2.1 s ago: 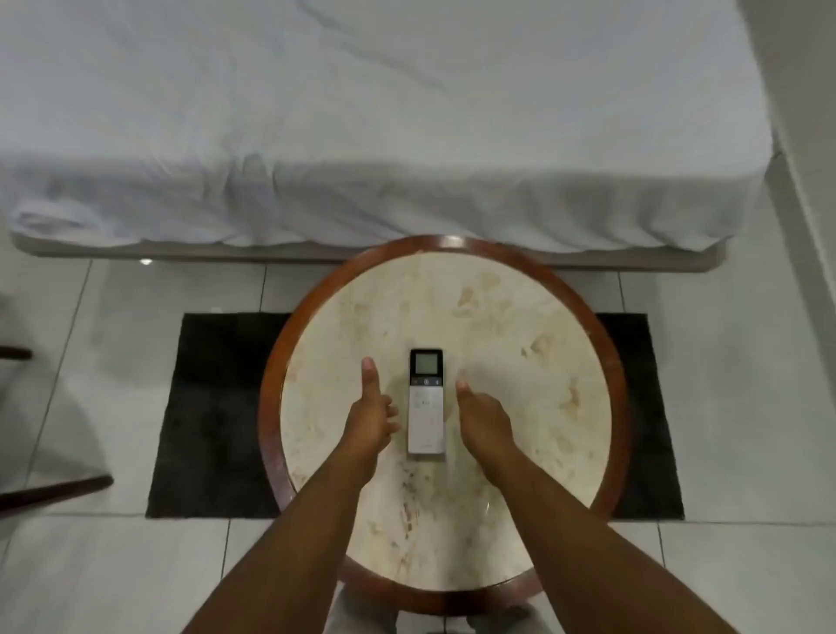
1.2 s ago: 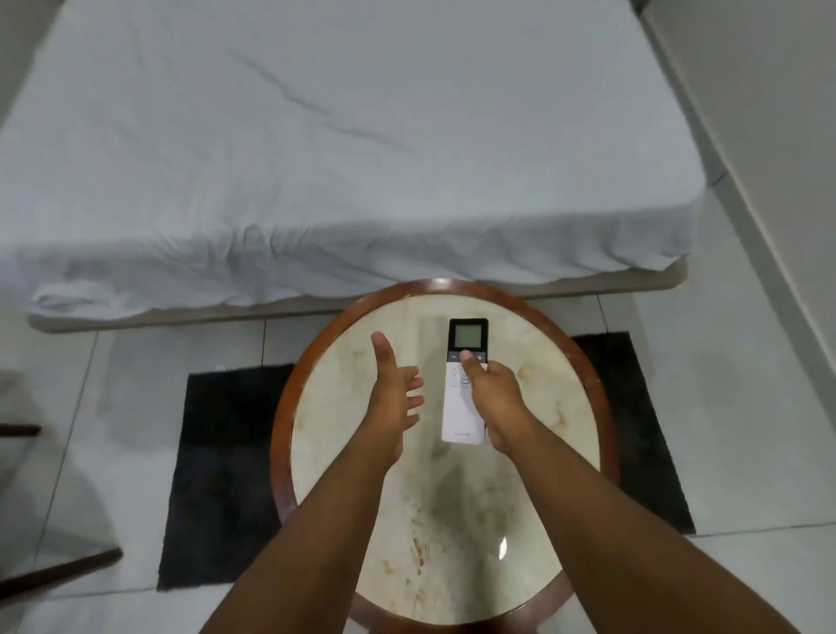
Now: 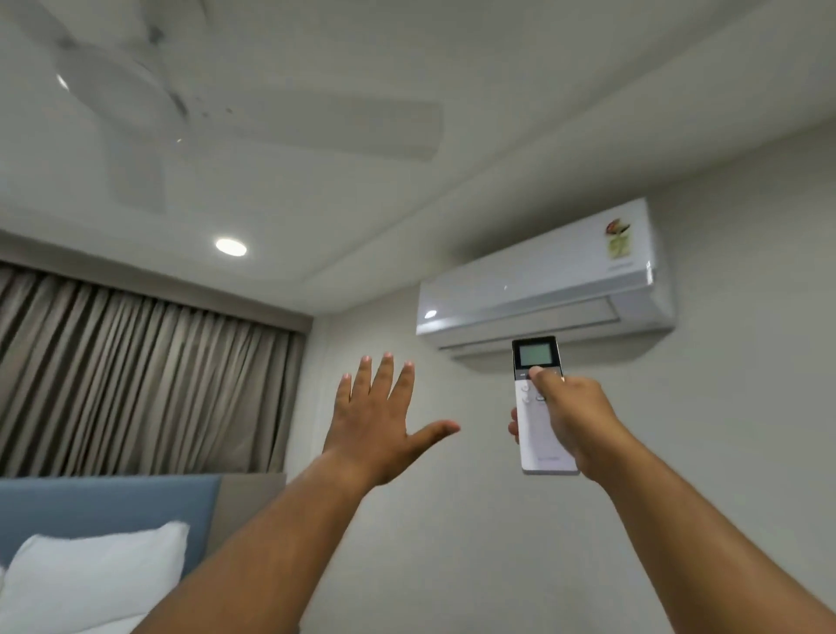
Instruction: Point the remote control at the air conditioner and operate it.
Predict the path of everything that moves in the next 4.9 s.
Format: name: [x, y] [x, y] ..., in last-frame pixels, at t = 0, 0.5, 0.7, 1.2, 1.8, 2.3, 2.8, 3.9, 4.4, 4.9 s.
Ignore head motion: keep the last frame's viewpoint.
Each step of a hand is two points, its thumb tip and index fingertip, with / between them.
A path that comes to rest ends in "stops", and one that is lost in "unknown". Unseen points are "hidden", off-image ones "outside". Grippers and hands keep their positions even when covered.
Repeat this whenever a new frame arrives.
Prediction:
white remote control with black display: [543, 404] [607, 379] [619, 376] [626, 370] [628, 381] [632, 384] [623, 391] [619, 392] [622, 394] [622, 399]
left hand: [452, 420]/[408, 352] [513, 382]/[458, 316] [517, 374]/[461, 312] [525, 370]/[468, 307] [518, 390]/[463, 317] [517, 390]/[461, 316] [507, 393]/[450, 317] [492, 400]/[437, 324] [488, 401]/[434, 325] [484, 404]/[429, 328]
right hand: [535, 371]/[529, 395] [592, 355]/[588, 370] [607, 365]/[603, 367] [613, 353]/[613, 356] [622, 368]/[612, 372] [627, 369]/[617, 372] [617, 377]/[607, 378] [614, 379]/[606, 379] stops

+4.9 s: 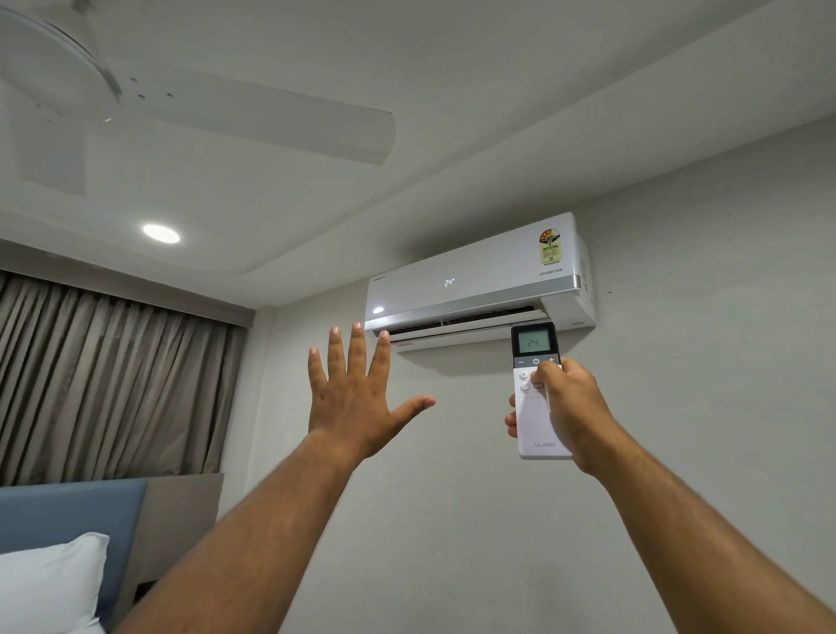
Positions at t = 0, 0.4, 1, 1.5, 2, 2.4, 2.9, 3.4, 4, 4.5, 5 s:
white remote control with black display: [541, 390] [535, 392] [533, 391] [536, 397] [541, 401] [552, 394] [557, 396] [555, 397] [571, 399] stops
left hand: [426, 396]/[378, 328] [422, 395]/[376, 328] [419, 398]/[374, 328] [418, 405]/[371, 336] [421, 394]/[375, 327] [427, 400]/[382, 332] [435, 405]/[385, 336] [434, 407]/[386, 336] [449, 406]/[398, 333] stops
right hand: [536, 378]/[531, 378] [530, 380]/[525, 380] [529, 380]/[523, 379] [532, 387]/[527, 385] [537, 390]/[533, 390] [548, 383]/[543, 380] [553, 386]/[548, 381] [553, 388]/[545, 386] [568, 389]/[562, 388] [568, 388]/[561, 387] [563, 389]/[555, 385]

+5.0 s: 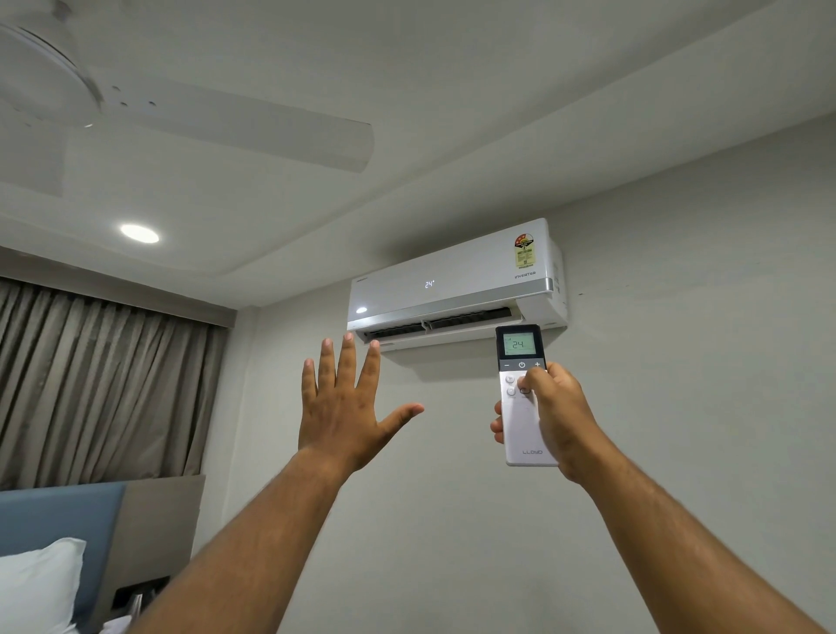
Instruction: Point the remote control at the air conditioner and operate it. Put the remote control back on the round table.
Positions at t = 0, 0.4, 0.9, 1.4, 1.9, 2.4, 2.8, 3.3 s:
white remote control with black display: [526, 395] [523, 399] [516, 409] [497, 418] [460, 416] [230, 511] outside hidden
left hand: [414, 404]/[368, 338] [414, 404]/[368, 340] [409, 404]/[363, 340] [405, 403]/[359, 347] [375, 379]/[373, 390] [204, 506]/[218, 499] outside unknown
right hand: [522, 385]/[516, 382] [518, 389]/[513, 387] [511, 401]/[507, 397] [502, 402]/[488, 410] [466, 397]/[456, 412] [254, 485]/[232, 496] outside unknown

